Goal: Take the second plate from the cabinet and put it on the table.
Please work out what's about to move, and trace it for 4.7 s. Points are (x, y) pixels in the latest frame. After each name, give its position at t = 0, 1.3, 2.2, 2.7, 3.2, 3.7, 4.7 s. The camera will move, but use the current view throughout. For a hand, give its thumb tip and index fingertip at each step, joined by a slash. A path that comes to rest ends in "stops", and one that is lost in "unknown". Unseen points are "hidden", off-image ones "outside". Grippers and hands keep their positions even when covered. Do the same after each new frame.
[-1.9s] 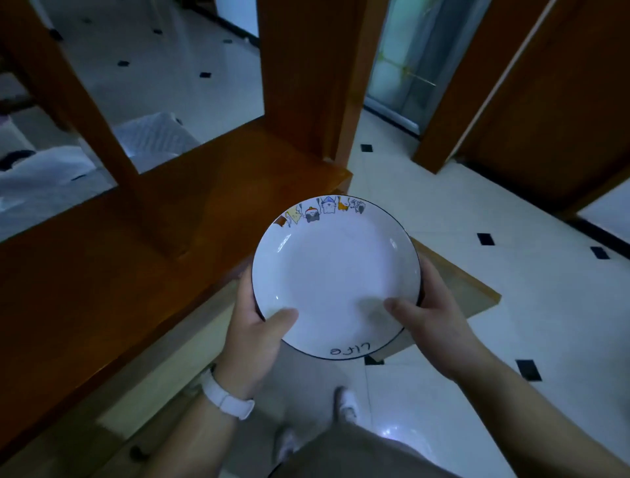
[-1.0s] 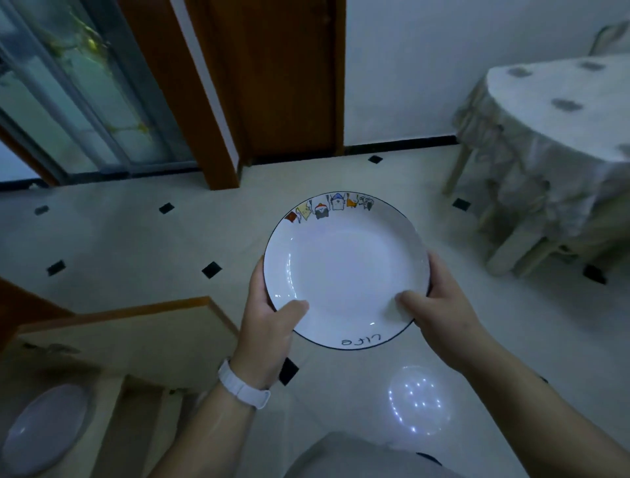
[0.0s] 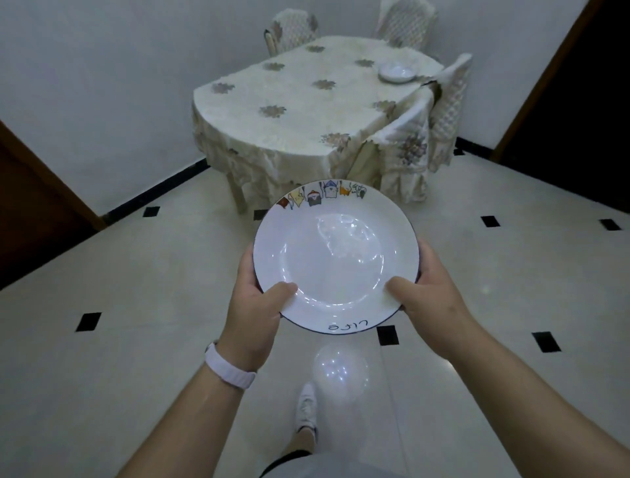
white plate with cartoon animals: (337, 256) (475, 104) (424, 73) (375, 81) (354, 105) (344, 121) (335, 122)
left hand: (293, 287)/(280, 238) (450, 101)/(453, 72) (404, 72)/(399, 55) (360, 82)/(352, 66) (348, 108)/(338, 92) (344, 120)/(332, 114) (341, 103)/(332, 100)
right hand: (390, 288)/(384, 237) (514, 106)/(514, 85) (451, 69)/(450, 50) (399, 75)/(393, 61) (376, 94)/(364, 89) (364, 107)/(353, 102) (358, 87)/(352, 86)

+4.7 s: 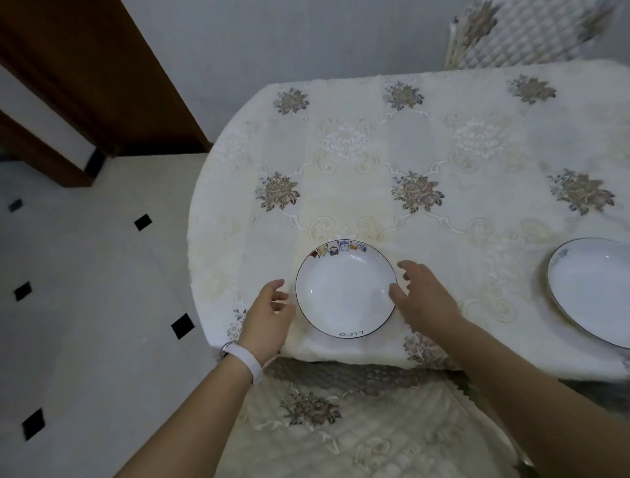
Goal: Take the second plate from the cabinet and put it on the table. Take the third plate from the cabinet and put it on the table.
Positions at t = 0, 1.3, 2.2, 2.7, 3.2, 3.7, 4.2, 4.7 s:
left hand: (290, 301)/(285, 281) outside outside outside outside outside outside outside
right hand: (391, 283)/(398, 264) outside outside outside outside outside outside outside

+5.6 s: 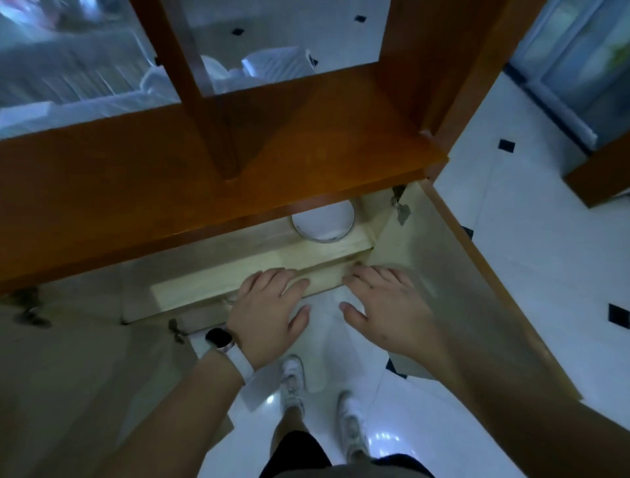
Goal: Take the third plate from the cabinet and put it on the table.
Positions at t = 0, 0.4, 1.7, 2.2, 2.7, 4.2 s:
white plate with cartoon cats: (323, 220) (323, 220) (327, 224) (335, 253) (388, 281) outside
left hand: (304, 306)/(301, 288) (289, 270)/(288, 256) (304, 238)/(305, 237) (307, 278)/(307, 273) (351, 317)/(337, 283) outside
right hand: (345, 303)/(351, 288) (342, 262)/(350, 254) (347, 245)/(345, 230) (367, 276)/(359, 257) (429, 314)/(423, 282) outside

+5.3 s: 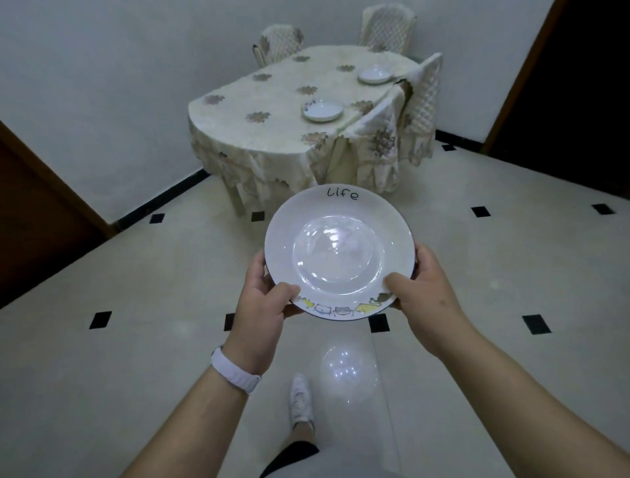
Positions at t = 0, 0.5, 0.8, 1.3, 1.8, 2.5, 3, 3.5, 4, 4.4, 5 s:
white plate with cartoon cats: (340, 251) (308, 152) (278, 123) (248, 100) (226, 79) (166, 78) (180, 76) (200, 74) (213, 72) (222, 71) (244, 85)
left hand: (295, 292)/(294, 250) (276, 175)/(276, 147) (251, 146)/(249, 119) (229, 120)/(225, 98) (211, 96)/(202, 78) (149, 90)/(146, 78) (160, 87)/(161, 70) (183, 82)/(187, 72) (196, 79)/(203, 69) (208, 77)/(214, 63) (231, 88)/(236, 81)
right hand: (388, 284)/(385, 246) (338, 169)/(342, 148) (305, 135)/(308, 117) (274, 111)/(271, 91) (251, 87)/(246, 73) (186, 85)/(185, 73) (195, 87)/(198, 76) (210, 83)/(213, 72) (218, 79)/(226, 71) (222, 80)/(234, 77) (243, 92)/(254, 91)

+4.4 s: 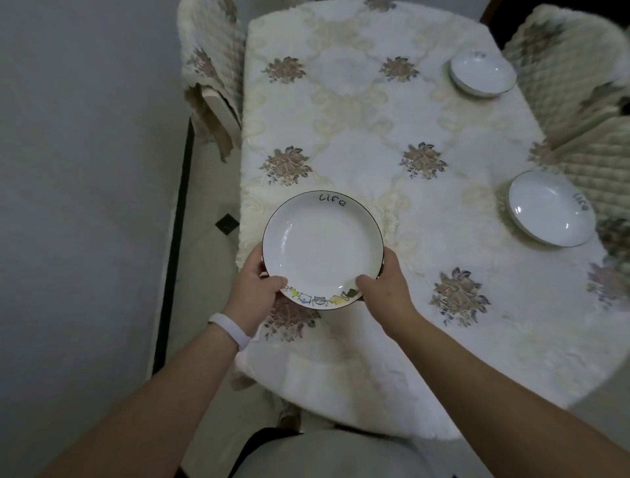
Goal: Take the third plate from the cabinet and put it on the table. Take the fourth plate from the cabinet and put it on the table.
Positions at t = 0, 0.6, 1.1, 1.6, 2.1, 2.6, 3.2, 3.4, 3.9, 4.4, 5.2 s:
white plate with cartoon cats: (323, 249) (318, 219) (317, 218) (315, 224) (315, 224) (315, 224) hidden hidden hidden hidden hidden
left hand: (283, 284)/(283, 242) (285, 243)/(280, 218) (284, 236)/(275, 216) (301, 284)/(308, 252) (420, 372)/(431, 338) outside outside outside outside outside outside
right hand: (360, 281)/(369, 247) (348, 245)/(356, 223) (351, 242)/(358, 227) (387, 273)/(401, 247) (514, 408)/(529, 366) outside outside outside outside outside outside

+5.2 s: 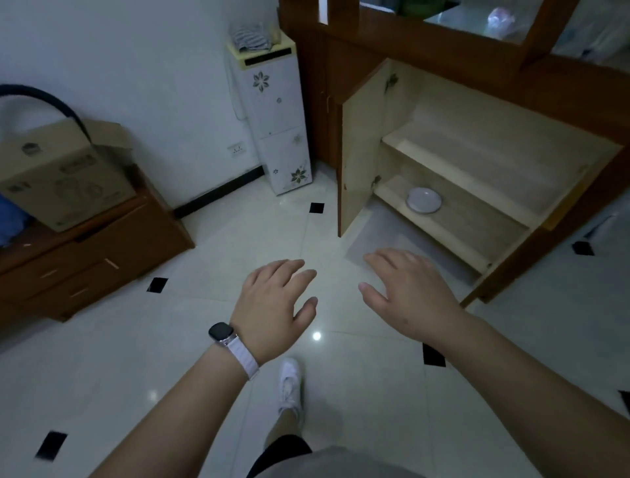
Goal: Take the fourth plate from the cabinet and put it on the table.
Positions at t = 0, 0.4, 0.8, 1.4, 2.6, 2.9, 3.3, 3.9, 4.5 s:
left hand: (310, 301)/(307, 279) (293, 197)/(299, 187) (324, 163)/(330, 154) (411, 138)/(412, 134) (410, 190)/(413, 188) (400, 212)/(403, 207) (401, 207)/(401, 203) (410, 199)/(408, 198) (409, 205)/(410, 198)
right hand: (363, 284)/(368, 258) (345, 198)/(359, 191) (366, 168)/(381, 159) (429, 149)/(438, 147) (425, 193)/(431, 192) (420, 214)/(426, 213) (423, 222)/(429, 222) (428, 208)/(429, 210) (431, 215)/(436, 212)

